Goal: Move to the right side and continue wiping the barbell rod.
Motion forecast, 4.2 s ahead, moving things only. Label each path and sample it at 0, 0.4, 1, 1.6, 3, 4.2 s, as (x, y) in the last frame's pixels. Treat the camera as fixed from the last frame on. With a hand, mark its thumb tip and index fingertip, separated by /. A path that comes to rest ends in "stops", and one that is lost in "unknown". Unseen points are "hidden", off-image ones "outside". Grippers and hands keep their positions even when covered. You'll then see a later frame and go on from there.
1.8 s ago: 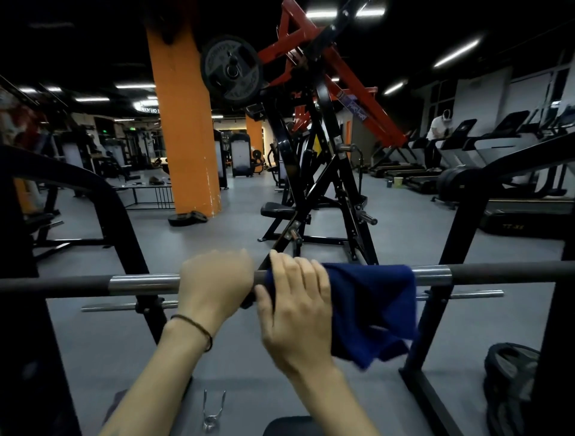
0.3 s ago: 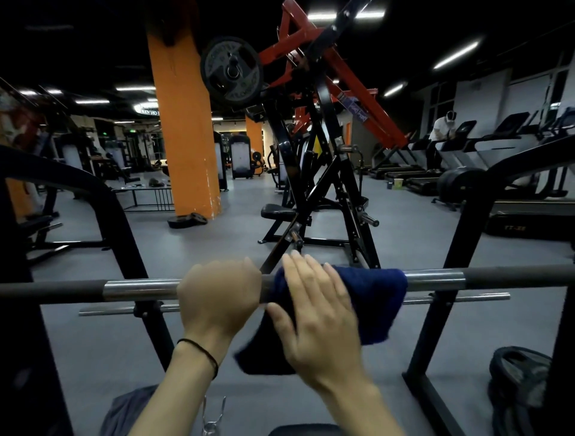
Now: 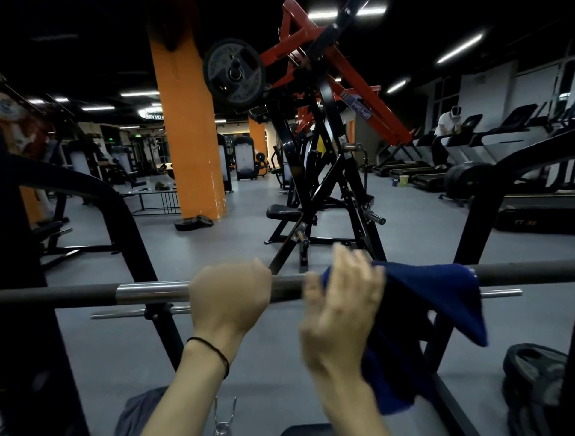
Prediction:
blue cleaning cloth: (409, 319) (363, 308) (382, 315) (288, 312) (273, 316) (280, 322)
left hand: (253, 259)/(245, 296) (253, 256)/(246, 273) (208, 274)/(212, 270) (366, 296)/(348, 254) (286, 279)/(267, 251) (292, 276)/(277, 259)
right hand: (314, 270)/(336, 246) (341, 270)/(359, 248) (268, 284)/(295, 257) (415, 248)/(401, 239) (406, 258)/(415, 279) (400, 251)/(417, 280)

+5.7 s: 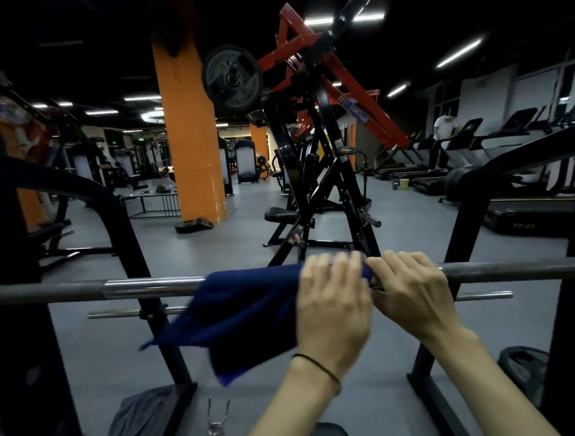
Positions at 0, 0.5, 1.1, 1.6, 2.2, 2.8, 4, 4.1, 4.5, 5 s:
blue cleaning cloth: (261, 310) (217, 319) (256, 320) (292, 318) (313, 321) (324, 326) (336, 324) (315, 326) (339, 323) (344, 327)
left hand: (355, 279)/(345, 256) (289, 272)/(284, 256) (351, 291)/(314, 254) (354, 286)/(311, 253) (426, 314)/(374, 262) (420, 315)/(379, 261) (353, 319)/(315, 269) (369, 314)/(322, 266) (369, 316)/(335, 265) (367, 317)/(332, 265)
right hand: (363, 265)/(379, 265) (386, 280)/(394, 254) (402, 275)/(417, 266) (402, 274)/(419, 271) (403, 276)/(417, 268) (402, 278)/(428, 270) (406, 277)/(410, 260) (404, 274)/(407, 258) (400, 287)/(402, 268) (419, 283)/(426, 258)

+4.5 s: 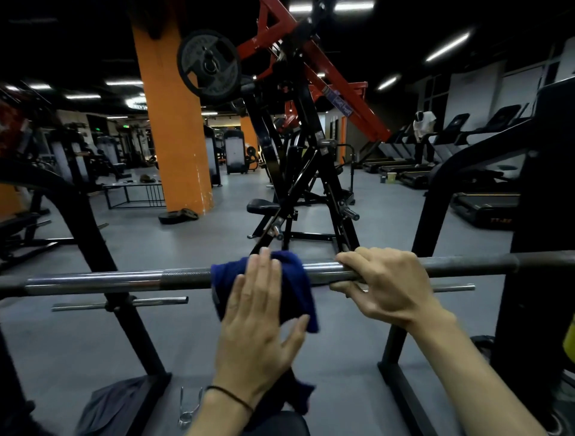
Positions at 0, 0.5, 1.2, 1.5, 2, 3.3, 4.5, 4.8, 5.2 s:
blue cleaning cloth: (270, 319) (273, 322) (238, 330) (277, 328) (273, 306) (260, 331) (251, 328) (284, 324) (320, 310)
left hand: (301, 312)/(270, 261) (299, 313)/(266, 260) (327, 311)/(281, 260) (304, 313)/(274, 263) (320, 312)/(288, 259) (344, 323)/(312, 263) (323, 301)/(274, 259) (318, 303)/(282, 257) (379, 299)/(345, 247)
right hand: (333, 283)/(340, 264) (352, 279)/(364, 254) (344, 275)/(363, 252) (345, 270)/(364, 255) (344, 273)/(362, 261) (346, 273)/(358, 258) (375, 269)/(386, 258) (375, 273)/(386, 254) (401, 277)/(413, 248)

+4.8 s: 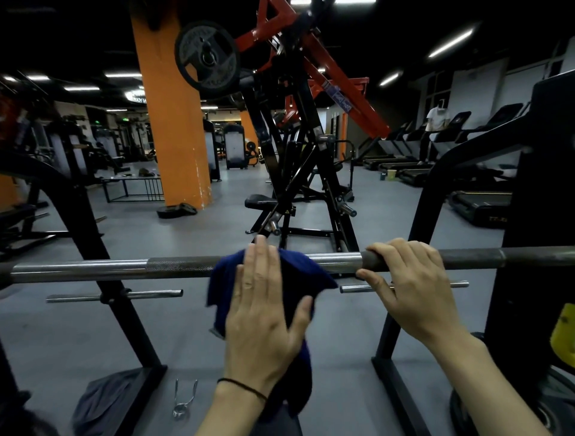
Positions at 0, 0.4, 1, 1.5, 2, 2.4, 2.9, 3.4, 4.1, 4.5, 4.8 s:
blue cleaning cloth: (270, 315) (306, 301) (288, 326) (302, 316) (273, 311) (297, 319) (295, 316) (291, 332) (302, 324) (275, 303) (336, 330)
left hand: (304, 294)/(269, 248) (365, 292)/(332, 240) (317, 290)/(285, 242) (335, 284)/(298, 238) (324, 276)/(284, 234) (327, 273)/(292, 227) (319, 277)/(290, 234) (312, 278)/(291, 233) (390, 284)/(374, 235) (331, 269)/(300, 228) (366, 280)/(353, 231)
right hand: (362, 265)/(374, 248) (388, 270)/(401, 242) (374, 258)/(394, 249) (375, 259)/(398, 263) (391, 264)/(403, 246) (386, 266)/(402, 244) (385, 260)/(394, 257) (393, 269)/(405, 246) (392, 260)/(400, 248) (384, 258)/(415, 265) (413, 259)/(414, 246)

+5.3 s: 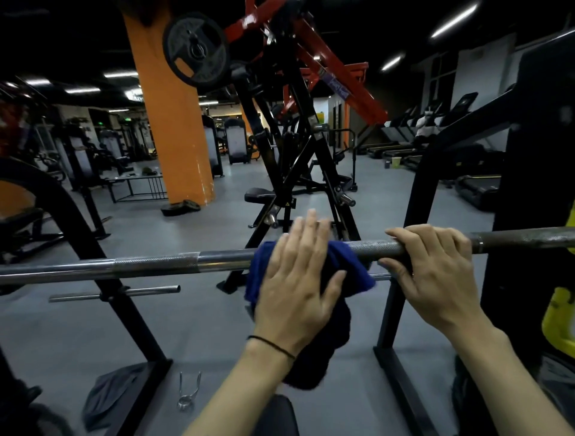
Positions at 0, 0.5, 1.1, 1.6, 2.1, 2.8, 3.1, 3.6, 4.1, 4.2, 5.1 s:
blue cleaning cloth: (310, 301) (300, 306) (313, 306) (319, 302) (316, 297) (335, 301) (309, 293) (290, 309) (303, 313) (285, 311) (335, 307)
left hand: (335, 267)/(318, 220) (339, 267)/(326, 220) (333, 268)/(316, 220) (348, 263)/(333, 218) (357, 264)/(341, 219) (361, 269)/(346, 223) (353, 261)/(328, 215) (311, 250)/(280, 212) (307, 264)/(281, 221) (332, 258)/(302, 218) (327, 266)/(303, 221)
right hand: (386, 252)/(397, 229) (380, 248)/(400, 231) (394, 252)/(410, 234) (405, 252)/(416, 230) (390, 248)/(405, 233) (399, 257)/(407, 230) (393, 251)/(406, 235) (405, 253)/(417, 232) stops

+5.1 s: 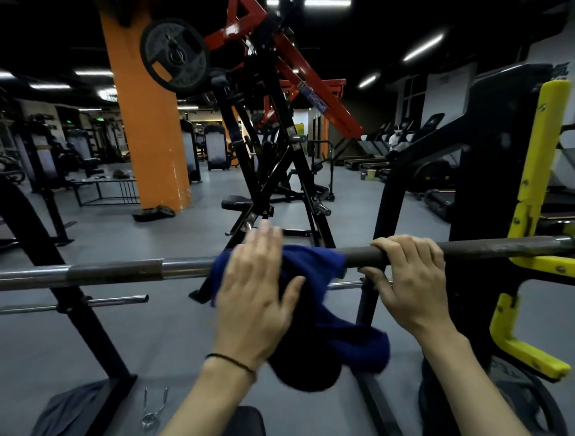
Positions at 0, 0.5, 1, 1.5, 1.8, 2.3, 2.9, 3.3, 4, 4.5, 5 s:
blue cleaning cloth: (301, 315) (322, 316) (272, 305) (300, 303) (294, 314) (320, 304) (291, 309) (338, 308) (314, 318) (325, 309) (322, 315)
left hand: (295, 275)/(272, 230) (346, 273)/(327, 228) (360, 267)/(339, 226) (372, 275)/(349, 228) (295, 269)/(275, 230) (343, 265)/(332, 228) (302, 265)/(284, 225) (354, 266)/(341, 228) (306, 275)/(294, 235) (353, 264)/(344, 230) (364, 265)/(353, 229)
right hand: (369, 261)/(378, 243) (375, 260)/(381, 246) (364, 258)/(377, 251) (379, 262)/(386, 243) (373, 257)/(389, 247) (379, 256)/(389, 252) (387, 264)/(394, 243) (391, 266)/(395, 243) (384, 259)/(395, 249) (402, 259)/(402, 238) (418, 246)/(415, 247)

